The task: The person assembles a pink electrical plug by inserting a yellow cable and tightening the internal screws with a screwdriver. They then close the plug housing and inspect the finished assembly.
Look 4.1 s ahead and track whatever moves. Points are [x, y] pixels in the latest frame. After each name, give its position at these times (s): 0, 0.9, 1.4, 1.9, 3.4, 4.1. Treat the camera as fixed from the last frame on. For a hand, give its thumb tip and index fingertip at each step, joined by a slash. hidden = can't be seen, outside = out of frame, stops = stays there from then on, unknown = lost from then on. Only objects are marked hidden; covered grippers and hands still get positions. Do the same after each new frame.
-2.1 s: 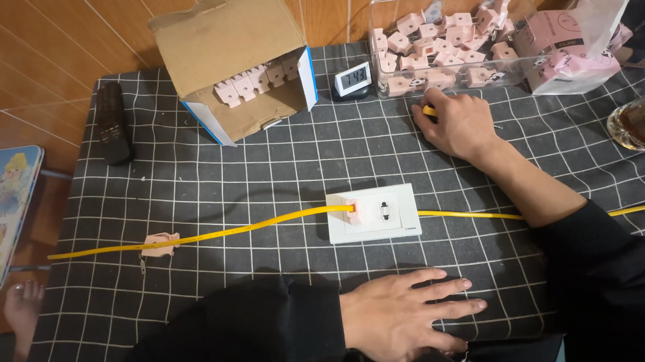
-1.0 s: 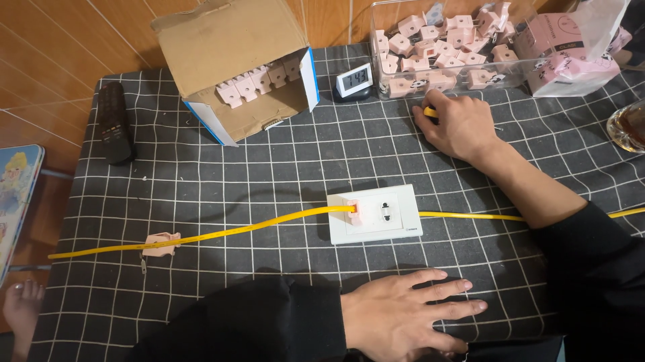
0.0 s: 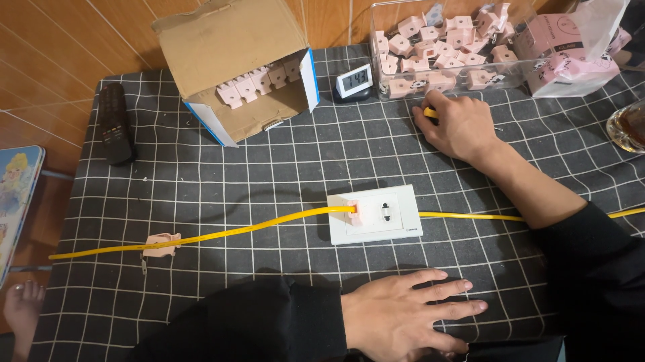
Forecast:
pink two-pin plug: [354, 213] [354, 213] hidden hidden [357, 181] [357, 180]
yellow and blue screwdriver: [429, 113] hidden hidden hidden [504, 123] [438, 168]
yellow plug cable: [207, 237] [207, 237] [207, 237] [203, 243] [187, 263] [189, 265]
white socket box with yellow cord: [374, 214] [374, 214] [394, 226] [381, 224] [375, 223] [375, 223]
left hand: [437, 361]/[467, 349] outside/[458, 345] [370, 235]/[371, 215] [354, 229]/[350, 226] [352, 193]/[366, 189] [351, 191]/[353, 193]
right hand: [416, 110]/[429, 110] [403, 258]/[397, 206] [396, 255]/[386, 195] [399, 253]/[384, 201] [526, 105]/[506, 80] [440, 176]/[422, 167]

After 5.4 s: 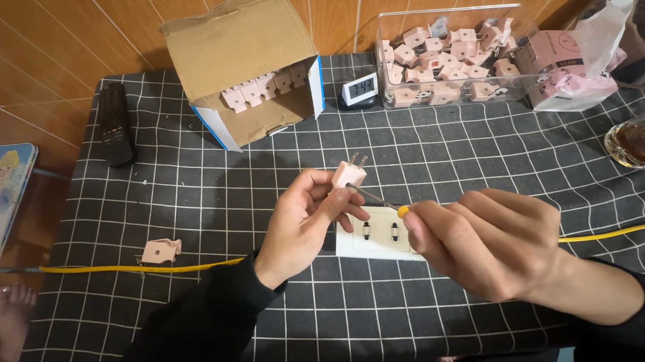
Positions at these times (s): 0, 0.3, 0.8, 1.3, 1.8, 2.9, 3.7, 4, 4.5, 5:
pink two-pin plug: [349, 176] [349, 176] [348, 175] [345, 173] [337, 172] [329, 168] [317, 161] stops
yellow and blue screwdriver: [405, 212] [404, 210] [402, 216] [398, 211] [388, 205] [386, 178] [378, 182] [375, 177] [383, 171] [382, 178]
yellow plug cable: [197, 267] [197, 267] [197, 267] [198, 268] [197, 259] [196, 256] stops
left hand: [346, 193]/[348, 188] [345, 192]/[350, 186] [346, 193]/[348, 186] [344, 191]/[344, 187] [339, 191]/[337, 184] [332, 186]/[330, 182] [322, 178]/[320, 170] [320, 178]/[319, 174] stops
right hand: [410, 219]/[425, 213] [408, 218]/[428, 216] [406, 229]/[421, 222] [396, 224]/[415, 220] [407, 214]/[387, 222] [428, 182]/[394, 189] [392, 186]/[395, 180] [385, 194]/[386, 179] [386, 187]/[389, 155] [395, 184]/[396, 171]

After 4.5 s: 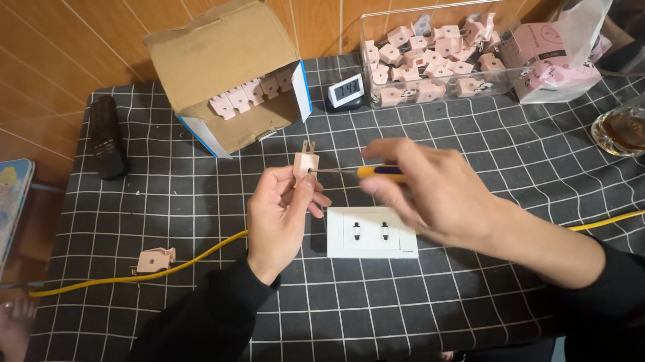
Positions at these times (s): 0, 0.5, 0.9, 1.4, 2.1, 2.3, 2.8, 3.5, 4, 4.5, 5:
pink two-pin plug: [305, 165] [307, 166] [309, 167] [311, 167] [320, 171] [318, 170] [317, 169] [316, 166] [328, 171] [353, 193] [345, 188]
yellow and blue screwdriver: [366, 172] [364, 179] [365, 176] [366, 184] [366, 181] [361, 177] [367, 174] [372, 171] [402, 159] [397, 186] [417, 175]
left hand: [309, 182]/[308, 176] [310, 182]/[309, 178] [314, 182]/[312, 179] [314, 180]/[315, 178] [322, 185]/[324, 178] [319, 183]/[322, 176] [316, 184]/[323, 176] [313, 177]/[319, 177] [323, 184]/[328, 175] [344, 213]/[348, 194] [338, 201]/[340, 182]
right hand: [368, 188]/[372, 156] [376, 184]/[378, 172] [379, 168]/[376, 167] [412, 199]/[358, 185] [373, 184]/[397, 187] [397, 183]/[372, 180] [369, 184]/[382, 175] [379, 186]/[362, 171] [369, 166]/[362, 153] [358, 216]/[344, 193] [380, 206]/[373, 170]

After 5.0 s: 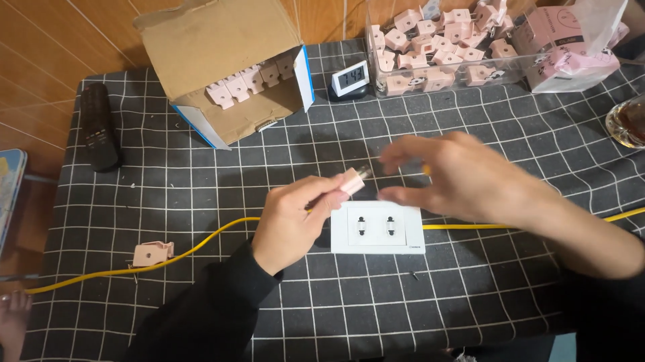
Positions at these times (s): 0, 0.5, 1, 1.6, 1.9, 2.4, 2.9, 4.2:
pink two-pin plug: [351, 182] [342, 181] [357, 210] [377, 218] [381, 218] [371, 215] [368, 215] [366, 224]
pink plug cover: hidden hidden hidden hidden hidden [372, 225] [373, 226] [385, 243]
yellow and blue screwdriver: [426, 169] [498, 236] [516, 187] [434, 219] [419, 220] hidden hidden [414, 221]
yellow plug cable: [187, 253] [185, 258] [182, 263] [194, 263] [198, 265] stops
white socket box with yellow cord: [377, 227] [377, 227] [379, 199] [392, 146] stops
left hand: [343, 196]/[345, 176] [333, 189]/[342, 173] [348, 221]/[358, 207] [370, 229]/[378, 220] [375, 227]/[387, 216] [366, 213]/[375, 209] [363, 214]/[372, 219] [357, 220]/[368, 231]
right hand: [387, 202]/[380, 164] [438, 270]/[411, 266] [398, 220]/[403, 190] [393, 244]/[382, 199] [386, 238]/[377, 218] [380, 227]/[381, 231] [378, 234]/[381, 232] [372, 235]/[365, 218]

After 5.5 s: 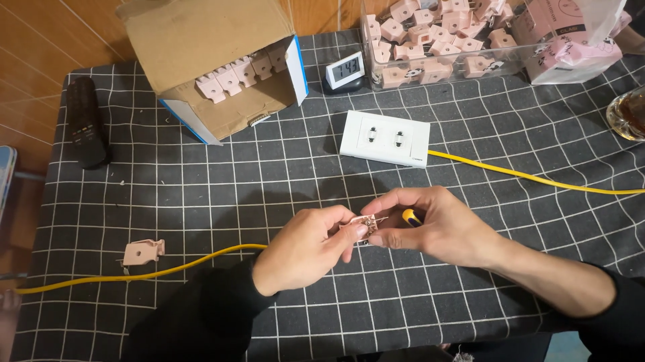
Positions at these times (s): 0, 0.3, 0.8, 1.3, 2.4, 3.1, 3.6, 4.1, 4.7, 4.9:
pink two-pin plug: [364, 226] [363, 231] [366, 232] [373, 230] [371, 236] [370, 236] [372, 241] [374, 240] [369, 238] [367, 238]
yellow and blue screwdriver: [411, 216] [413, 220] [413, 219] [417, 218] [295, 189] [341, 242] [342, 254] [347, 261] [354, 272] [337, 250]
yellow plug cable: [187, 264] [188, 266] [189, 263] [195, 263] [223, 266] [193, 270] stops
left hand: [359, 227]/[362, 241] [359, 242]/[363, 249] [362, 248]/[369, 245] [367, 218]/[367, 211] [252, 166]/[262, 156] [319, 257]/[321, 234] [322, 261]/[336, 248] [331, 260]/[345, 249] [373, 289]/[353, 271] [359, 258]/[318, 257]
right hand: [375, 245]/[365, 217] [373, 246]/[364, 220] [377, 247]/[369, 221] [379, 238]/[369, 223] [384, 241]/[373, 235] [381, 248]/[370, 228] [381, 250]/[369, 235] [380, 251]/[370, 238] [377, 248]/[367, 231] [377, 249]/[368, 230]

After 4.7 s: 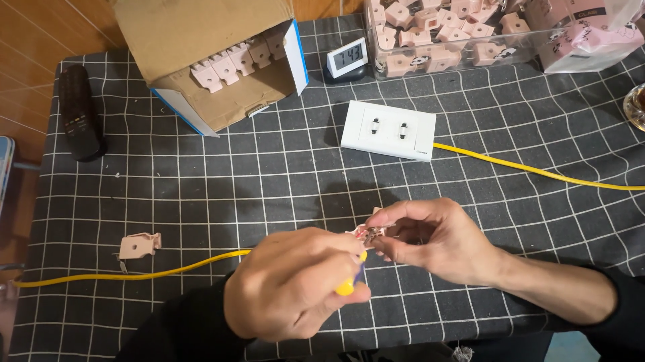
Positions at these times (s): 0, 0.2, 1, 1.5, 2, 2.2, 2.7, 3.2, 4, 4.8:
pink two-pin plug: [369, 235] [367, 235] [370, 223] [371, 222] [368, 223] [369, 224] [366, 228] [367, 230] [368, 235] [368, 229]
yellow and blue screwdriver: [352, 274] [334, 251] [341, 234] [340, 231] [338, 229] hidden hidden hidden hidden hidden
left hand: [371, 291]/[351, 272] [358, 258]/[314, 258] [345, 248]/[341, 222] [336, 235]/[358, 221] [358, 242]/[331, 223] [337, 242]/[341, 226] [329, 244]/[325, 231] [341, 248]/[340, 235] [333, 261]/[348, 258] [374, 267]/[350, 223]
right hand: [377, 246]/[367, 229] [377, 247]/[368, 228] [379, 234]/[369, 219] [380, 235]/[371, 215] [378, 235]/[368, 217] [380, 236]/[369, 219] [383, 251]/[367, 220] [382, 252]/[366, 224] [381, 252]/[365, 227] [381, 247]/[368, 221]

